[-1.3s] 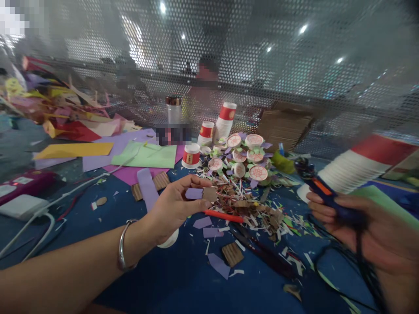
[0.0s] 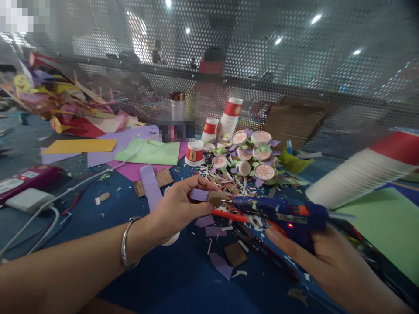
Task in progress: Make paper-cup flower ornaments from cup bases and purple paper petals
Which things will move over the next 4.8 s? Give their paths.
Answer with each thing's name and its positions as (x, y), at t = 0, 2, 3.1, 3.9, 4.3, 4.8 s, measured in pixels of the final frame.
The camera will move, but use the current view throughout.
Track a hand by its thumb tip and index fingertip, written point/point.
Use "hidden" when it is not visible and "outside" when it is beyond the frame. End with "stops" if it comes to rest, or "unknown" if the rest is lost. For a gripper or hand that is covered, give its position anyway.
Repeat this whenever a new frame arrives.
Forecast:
blue hot glue gun: (291, 216) (316, 209) (308, 219) stops
small cardboard disc with purple petal: (213, 198) (216, 205) (214, 197) (217, 200) (222, 212) (224, 213)
purple paper petal: (221, 266) (221, 266) (221, 272) (234, 219) (237, 208) (237, 210)
corrugated cardboard square: (236, 254) (236, 254) (230, 255) (241, 267) stops
left hand: (219, 209)/(216, 192) (219, 215)/(218, 199) (217, 205)/(215, 191) (220, 212)/(219, 196) (226, 225)/(227, 206) (227, 226)/(227, 207)
right hand: (266, 231)/(252, 224) (292, 204)/(309, 223) (219, 259)/(214, 250) (241, 215)/(243, 216) (245, 204)/(251, 210) (242, 206)/(248, 211)

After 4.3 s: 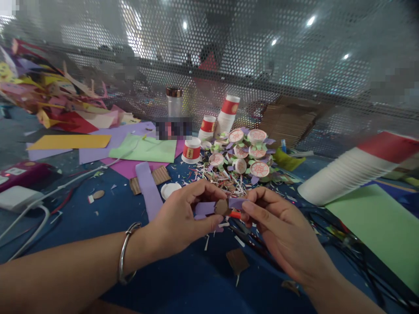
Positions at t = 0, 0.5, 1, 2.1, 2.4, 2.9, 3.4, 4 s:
small cardboard disc with purple petal: (221, 208) (222, 209) (222, 209) (225, 214) (225, 215) (224, 217) (227, 210) (228, 210)
purple paper petal: (236, 203) (235, 206) (236, 206) (242, 214) (241, 217) (239, 225) (241, 221) hidden
left hand: (224, 221)/(225, 202) (225, 222)/(225, 203) (226, 223)/(225, 203) (231, 228)/(230, 211) (229, 228)/(230, 211) (226, 231)/(227, 207) (233, 223)/(223, 197) (235, 221)/(223, 198)
right hand: (243, 200)/(248, 206) (240, 202)/(246, 207) (239, 202)/(245, 209) (233, 212)/(236, 213) (233, 212)/(236, 213) (233, 212)/(232, 215) (237, 209)/(237, 216) (235, 224)/(234, 223)

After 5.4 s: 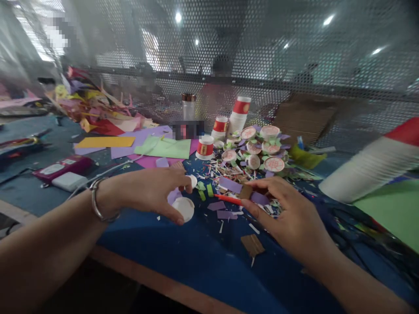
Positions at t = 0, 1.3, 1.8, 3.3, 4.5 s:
small cardboard disc with purple petal: (245, 192) (221, 206) (223, 207) (181, 154) (204, 174)
purple paper petal: (260, 198) (233, 210) (234, 209) (197, 151) (215, 174)
white paper cup base: (183, 209) (217, 208) (221, 210) (181, 155) (201, 175)
white paper cup base: (191, 181) (191, 181) (191, 181) (183, 182) (205, 223)
left hand: (183, 222)/(191, 195) (215, 220)/(222, 202) (219, 226)/(221, 202) (192, 163)/(185, 151) (204, 187)/(203, 172)
right hand: (245, 198)/(247, 187) (234, 211)/(227, 200) (233, 206)/(229, 199) (193, 187)/(188, 189) (209, 235)/(199, 215)

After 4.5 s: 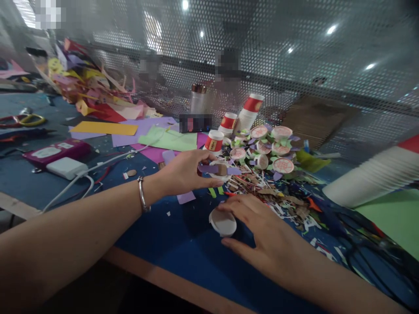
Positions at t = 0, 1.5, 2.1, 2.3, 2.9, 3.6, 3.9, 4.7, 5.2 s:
small cardboard disc with purple petal: (221, 170) (215, 190) (219, 186) (220, 185) (224, 181) stops
white paper cup base: (218, 171) (215, 192) (222, 192) (225, 192) (233, 192) (232, 195) (232, 194) (231, 185) (229, 184)
white paper cup base: (223, 222) (229, 189) (236, 189) (236, 188) (242, 187) (240, 189) (240, 189) (240, 187) (238, 186)
left hand: (222, 183)/(219, 168) (227, 204)/(221, 187) (238, 189)/(237, 183) (237, 185)/(234, 181) (238, 190)/(237, 183) (237, 197)/(237, 187) (239, 197)/(237, 187) (239, 199)/(237, 184) (240, 195)/(236, 184)
right hand: (226, 235)/(215, 212) (228, 197)/(227, 181) (232, 198)/(232, 181) (235, 196)/(233, 181) (243, 197)/(238, 187) (241, 201)/(236, 191) (243, 202)/(236, 193) (243, 201)/(236, 188) (243, 201)/(242, 200)

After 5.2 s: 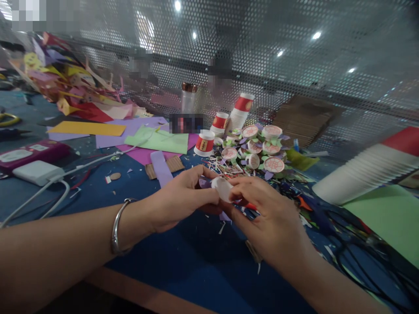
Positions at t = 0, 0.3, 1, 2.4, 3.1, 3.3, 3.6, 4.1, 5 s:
small cardboard disc with purple petal: (208, 184) hidden hidden hidden (210, 193) (210, 193) (212, 193) (213, 189) (226, 184)
white paper cup base: (216, 186) (217, 191) (217, 191) (217, 194) (220, 193) (220, 194) (222, 194) (225, 194) (227, 192)
white paper cup base: (223, 188) (222, 186) (222, 189) (222, 190) (228, 195) (228, 196) (229, 197) (230, 195) (237, 194)
left hand: (227, 198)/(223, 186) (226, 190)/(224, 181) (223, 195)/(224, 183) (225, 188)/(223, 185) (224, 204)/(231, 183) (220, 204)/(231, 191) (226, 205)/(236, 193) (233, 201)/(233, 188) (230, 211)/(239, 179)
right hand: (231, 203)/(229, 203) (233, 201)/(226, 200) (229, 202)/(222, 199) (232, 206)/(226, 214) (238, 188)/(237, 178) (234, 192)/(232, 190) (236, 194)/(233, 193) (237, 193)/(232, 187) (237, 207)/(241, 179)

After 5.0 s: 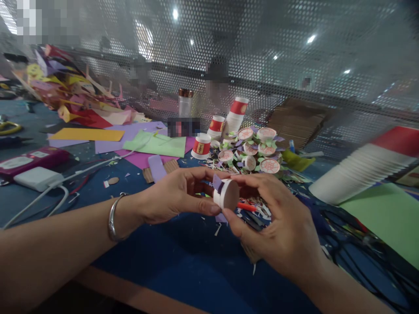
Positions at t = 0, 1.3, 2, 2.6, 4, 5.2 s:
small cardboard disc with purple petal: (218, 186) (219, 193) (204, 174) (202, 165) (220, 196) (229, 194)
white paper cup base: (219, 194) (221, 199) (214, 184) (211, 176) (218, 195) (225, 201)
white paper cup base: (229, 195) (232, 199) (220, 183) (218, 174) (225, 194) (233, 202)
left hand: (222, 211)/(231, 180) (232, 221)/(227, 188) (221, 207)/(224, 171) (219, 190)/(219, 168) (225, 210)/(227, 184) (234, 225)/(233, 190)
right hand: (229, 208)/(232, 180) (231, 211)/(233, 186) (233, 188)/(233, 186) (235, 188)/(234, 185) (232, 209)/(229, 217) (241, 190)/(239, 190)

